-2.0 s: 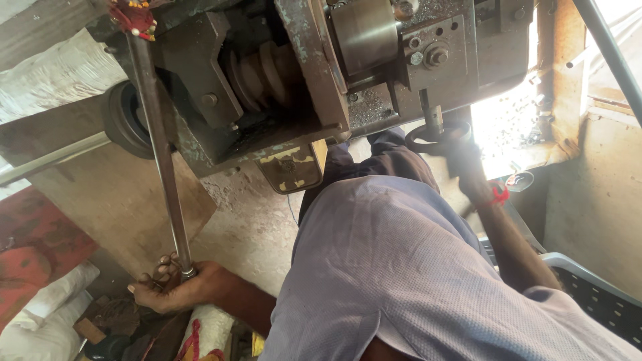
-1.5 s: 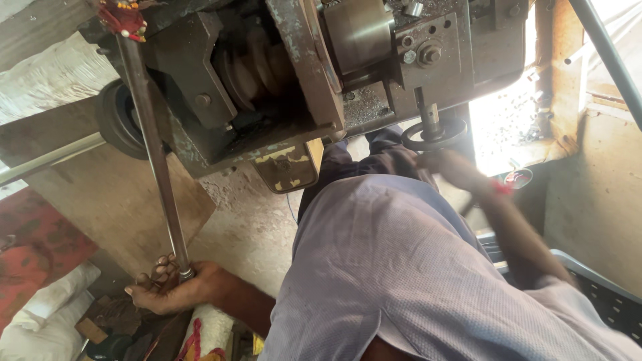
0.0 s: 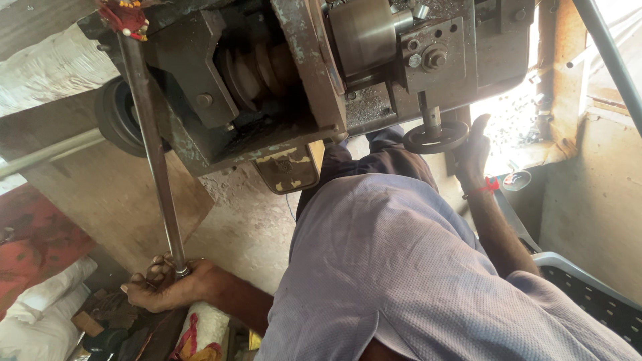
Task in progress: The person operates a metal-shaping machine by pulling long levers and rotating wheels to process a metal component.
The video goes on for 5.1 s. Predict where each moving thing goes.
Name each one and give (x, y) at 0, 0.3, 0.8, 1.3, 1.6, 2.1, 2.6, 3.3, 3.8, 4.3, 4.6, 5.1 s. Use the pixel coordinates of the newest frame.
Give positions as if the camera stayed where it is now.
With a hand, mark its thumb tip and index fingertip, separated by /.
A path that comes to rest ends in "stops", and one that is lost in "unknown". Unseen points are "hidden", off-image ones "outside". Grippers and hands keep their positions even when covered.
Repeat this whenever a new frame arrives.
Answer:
left hand: (124, 290)/(140, 277) (124, 292)/(140, 279) (122, 292)/(139, 278) (140, 293)/(152, 274) (125, 292)/(139, 278) (123, 289)/(139, 277) (125, 290)/(141, 278) (122, 291)/(135, 276) (137, 291)/(155, 275) (118, 291)/(134, 277) stops
right hand: (489, 117)/(448, 132) (490, 113)/(447, 122) (428, 135)/(428, 135) (418, 139)/(423, 134) (428, 160)/(427, 156) (462, 131)/(445, 134) (488, 114)/(451, 134) (417, 133)/(420, 140) (427, 136)/(430, 137) (426, 151)/(417, 146) (453, 138)/(443, 135) (488, 117)/(456, 144)

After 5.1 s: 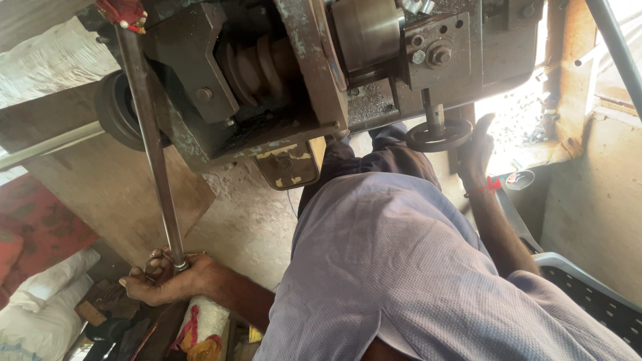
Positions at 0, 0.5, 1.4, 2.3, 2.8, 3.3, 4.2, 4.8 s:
right hand: (493, 116)/(460, 143) (404, 138)/(407, 133) (451, 149)/(441, 141) (493, 114)/(453, 131) (403, 136)/(405, 138) (426, 134)/(426, 133) (457, 133)/(444, 136) (482, 117)/(453, 137)

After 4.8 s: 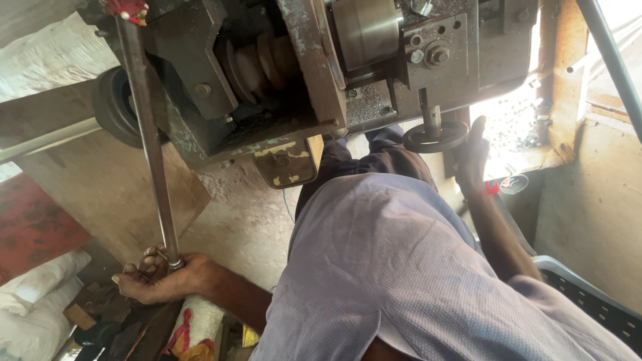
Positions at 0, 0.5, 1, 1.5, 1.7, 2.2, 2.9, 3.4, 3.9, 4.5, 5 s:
right hand: (477, 120)/(449, 139) (441, 143)/(437, 146) (408, 146)/(413, 141) (416, 150)/(411, 148) (472, 125)/(446, 126) (488, 116)/(453, 135) (408, 157)/(405, 155) (421, 155)/(419, 146) (449, 140)/(439, 136) (487, 117)/(445, 127) (407, 145)/(399, 152)

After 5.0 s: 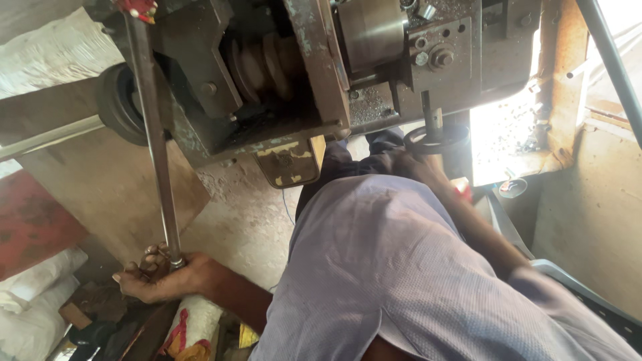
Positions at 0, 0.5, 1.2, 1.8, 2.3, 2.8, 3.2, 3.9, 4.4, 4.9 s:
right hand: (408, 145)/(400, 151) (411, 144)/(412, 139) (424, 150)/(421, 141) (487, 119)/(449, 139) (446, 143)/(438, 148) (424, 163)/(425, 164) (410, 138)/(418, 137) (480, 130)/(449, 132) (491, 121)/(454, 142) (442, 144)/(441, 143)

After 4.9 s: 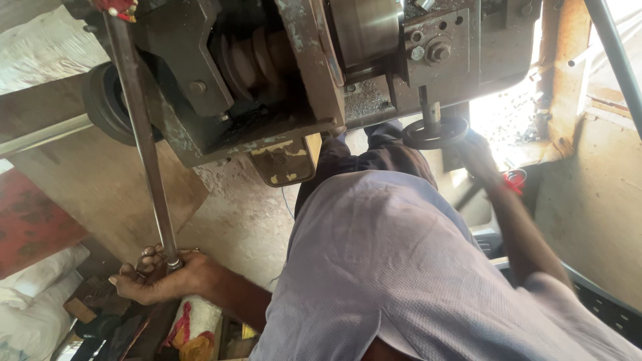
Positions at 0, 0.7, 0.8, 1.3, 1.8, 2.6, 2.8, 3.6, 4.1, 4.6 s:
left hand: (113, 281)/(128, 266) (114, 287)/(128, 271) (117, 281)/(131, 271) (113, 283)/(131, 270) (115, 284)/(131, 270) (129, 287)/(144, 269) (125, 287)/(141, 272) (114, 287)/(132, 274) (117, 284)/(133, 272) (115, 284)/(133, 269)
right hand: (440, 138)/(440, 137) (413, 157)/(411, 151) (440, 145)/(438, 142) (475, 123)/(448, 129) (485, 115)/(450, 134) (424, 132)/(423, 129) (417, 133)/(417, 128) (481, 120)/(448, 130) (491, 114)/(456, 139) (442, 134)/(441, 138)

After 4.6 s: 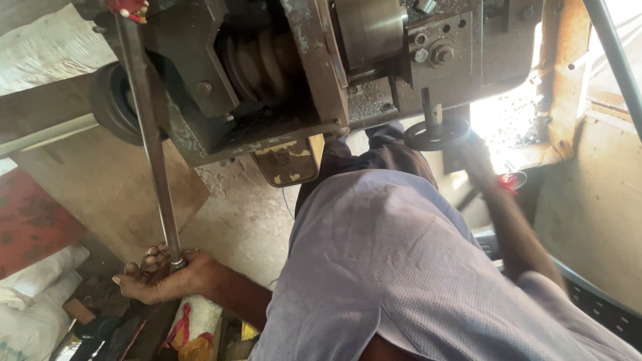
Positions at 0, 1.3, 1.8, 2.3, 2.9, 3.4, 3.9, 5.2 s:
left hand: (116, 283)/(134, 268) (119, 282)/(135, 270) (120, 283)/(136, 270) (119, 282)/(133, 268) (137, 277)/(130, 276) (116, 284)/(132, 273) (114, 284)/(130, 272) (131, 286)/(144, 267)
right hand: (442, 137)/(441, 142) (487, 122)/(452, 128) (494, 117)/(450, 124) (428, 130)/(425, 126) (416, 137)/(415, 134) (409, 164)/(414, 163) (490, 121)/(455, 147) (420, 144)/(419, 137)

